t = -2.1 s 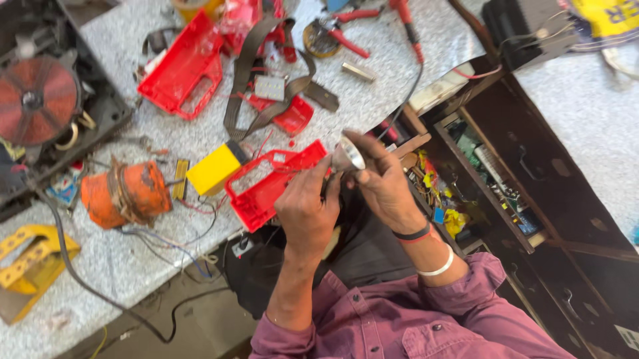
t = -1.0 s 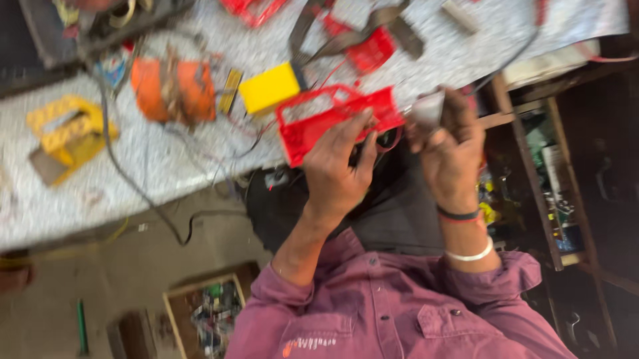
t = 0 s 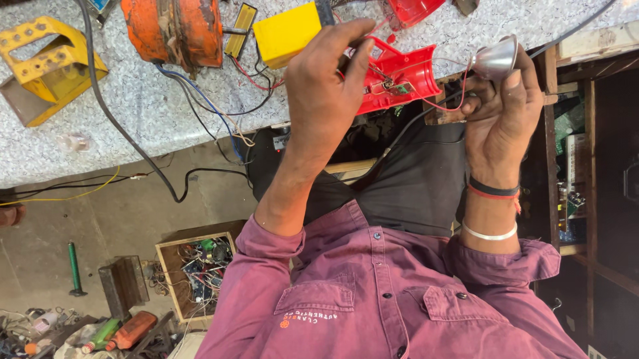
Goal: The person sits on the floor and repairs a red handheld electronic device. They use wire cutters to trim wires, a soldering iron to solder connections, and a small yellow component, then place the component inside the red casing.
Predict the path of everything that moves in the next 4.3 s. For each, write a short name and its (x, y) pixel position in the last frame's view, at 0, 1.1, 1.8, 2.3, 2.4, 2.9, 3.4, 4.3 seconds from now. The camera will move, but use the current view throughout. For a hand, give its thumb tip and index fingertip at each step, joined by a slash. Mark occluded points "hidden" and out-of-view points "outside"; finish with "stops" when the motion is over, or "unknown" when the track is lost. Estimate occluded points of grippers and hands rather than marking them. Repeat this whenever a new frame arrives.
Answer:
silver cone reflector: (496, 59) (469, 33) (469, 33) (469, 33) (469, 33) (469, 33) (466, 79) (505, 22)
small green circuit board: (399, 89) (410, 78) (417, 56) (413, 68) (413, 67) (412, 79) (415, 82) (398, 95)
left hand: (372, 43)/(367, 21) (394, 76)/(388, 61) (418, 85)/(408, 79) (414, 89)/(403, 85) (414, 89)/(403, 86) (409, 94)/(401, 56) (405, 101)/(411, 65) (395, 106)/(382, 82)
right hand: (518, 75)/(508, 49) (446, 77)/(453, 70) (445, 74)/(447, 76) (434, 87)/(443, 82) (428, 89)/(439, 83) (408, 109)/(419, 102) (414, 113)/(426, 105) (473, 58)/(530, 5)

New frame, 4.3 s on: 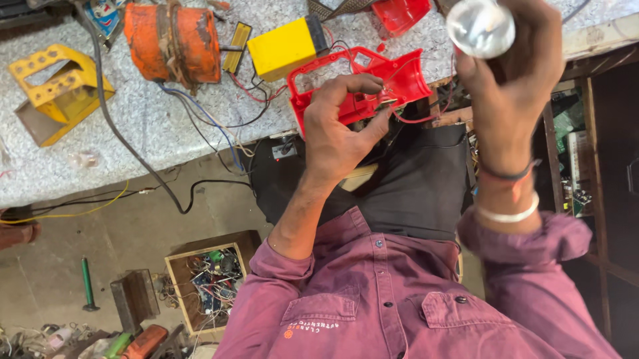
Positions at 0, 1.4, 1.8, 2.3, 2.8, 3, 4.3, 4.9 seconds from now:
silver cone reflector: (480, 28) (486, 13) (474, 10) (466, 6) (455, 14) (455, 16) (487, 20) (487, 21)
small green circuit board: (386, 101) (372, 99) (371, 97) (375, 96) (378, 96) (376, 97) stops
left hand: (388, 111)/(373, 89) (376, 105)/(380, 90) (379, 105)/(378, 91) (379, 103)/(382, 88) (387, 99)/(384, 83) (389, 100)/(385, 83) (384, 103)/(387, 86) (383, 104)/(386, 88)
right hand: (461, 62)/(513, 9) (469, 35)/(465, 8) (461, 31)/(455, 5) (466, 27)/outside (490, 21)/outside (493, 22)/(474, 1) (481, 37)/(479, 8) (487, 35)/(475, 11)

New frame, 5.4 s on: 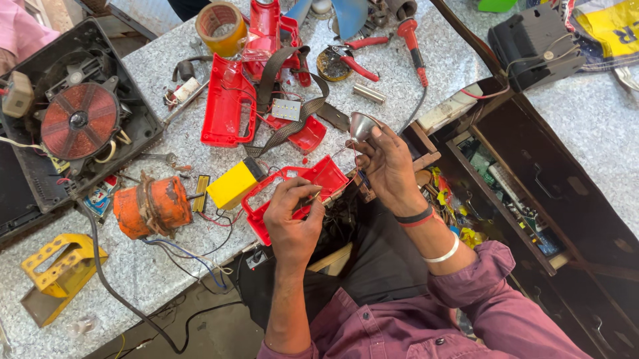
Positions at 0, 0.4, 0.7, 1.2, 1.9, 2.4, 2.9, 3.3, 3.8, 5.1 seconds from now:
silver cone reflector: (361, 127) (362, 127) (361, 128) (349, 123) (345, 127) stops
left hand: (319, 199)/(316, 187) (320, 199)/(317, 188) (322, 200)/(317, 189) (320, 194)/(286, 163) (360, 236)/(350, 231) (376, 252)/(368, 246) (366, 241)/(357, 232) (318, 187)/(342, 138) (354, 194)/(354, 138) (314, 241)/(295, 171)
right hand: (377, 130)/(363, 120) (378, 130)/(362, 123) (377, 131)/(362, 123) (364, 121)/(381, 89) (429, 78)/(429, 58) unknown

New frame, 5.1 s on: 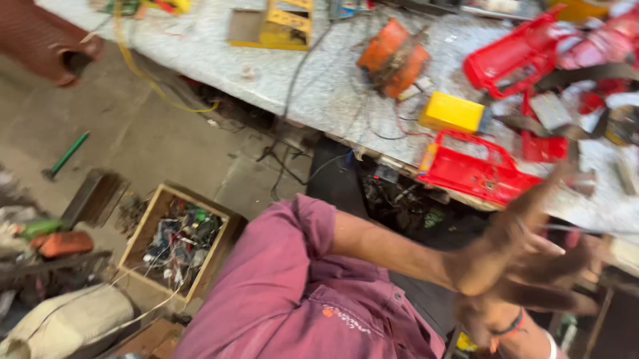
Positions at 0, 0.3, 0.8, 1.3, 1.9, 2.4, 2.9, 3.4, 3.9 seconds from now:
clear round lens: hidden (501, 234) (460, 205) (317, 181) (333, 192) (382, 206) (403, 225) (435, 255) (469, 278)
left hand: (519, 238)/(558, 177) (454, 158)/(533, 176) (457, 208)/(469, 192) (271, 190)/(305, 165) (319, 199)/(325, 193) (368, 214)/(372, 205) (395, 228)/(399, 219) (421, 251)/(425, 245) (458, 269)/(461, 264)
right hand: (460, 300)/(503, 275) (473, 279)/(510, 249) (467, 199)/(464, 203) (332, 179)/(332, 192) (350, 195)/(348, 192) (391, 215)/(387, 207) (409, 232)/(405, 224) (443, 270)/(440, 261) (472, 293)/(473, 285)

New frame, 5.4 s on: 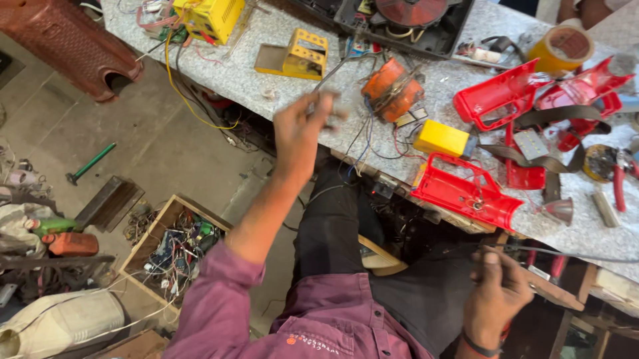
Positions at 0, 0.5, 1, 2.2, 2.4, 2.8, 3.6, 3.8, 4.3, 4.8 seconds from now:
silver cone reflector: (559, 210) (559, 210) (559, 210) (559, 210) (559, 210) (559, 210) (549, 220) (550, 214) (553, 210) (554, 209)
clear round lens: (324, 110) (318, 11) hidden hidden hidden hidden hidden hidden hidden hidden
left hand: (329, 97)/(338, 94) outside (410, 220)/(421, 213) (405, 254)/(412, 243) (393, 224)/(397, 211) (401, 206)/(399, 178) (402, 204)/(405, 182) (403, 201)/(405, 180) (399, 197)/(401, 178) (404, 198)/(407, 182)
right hand: (490, 254)/(487, 248) (515, 262)/(509, 259) (496, 294)/(494, 288) (525, 260)/(524, 258) (517, 251)/(514, 251) (533, 256)/(537, 251) (548, 238)/(553, 241) (550, 230)/(560, 233) (549, 225)/(558, 226) (549, 222)/(557, 221)

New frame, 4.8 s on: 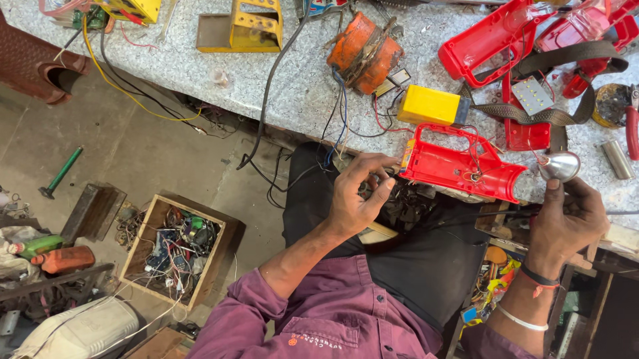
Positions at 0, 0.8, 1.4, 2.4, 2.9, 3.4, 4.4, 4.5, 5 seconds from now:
yellow battery with black end: (433, 107) (433, 107) (433, 107) (433, 107) (438, 114) (480, 123) (508, 150) (509, 149) (503, 153)
left hand: (392, 181)/(393, 162) (393, 181)/(395, 163) (386, 183)/(388, 165) (419, 117)/(425, 85) (424, 123)/(441, 97) (451, 114)/(482, 105) (477, 154)/(482, 148) (478, 154)/(484, 148) (475, 157)/(480, 152)
right hand: (553, 178)/(562, 176) (553, 178)/(561, 177) (559, 193)/(571, 190) (557, 210)/(561, 206) (480, 210)/(507, 200) (491, 208)/(503, 209) (455, 172)/(518, 168) (452, 166)/(540, 161) (455, 169)/(526, 166)

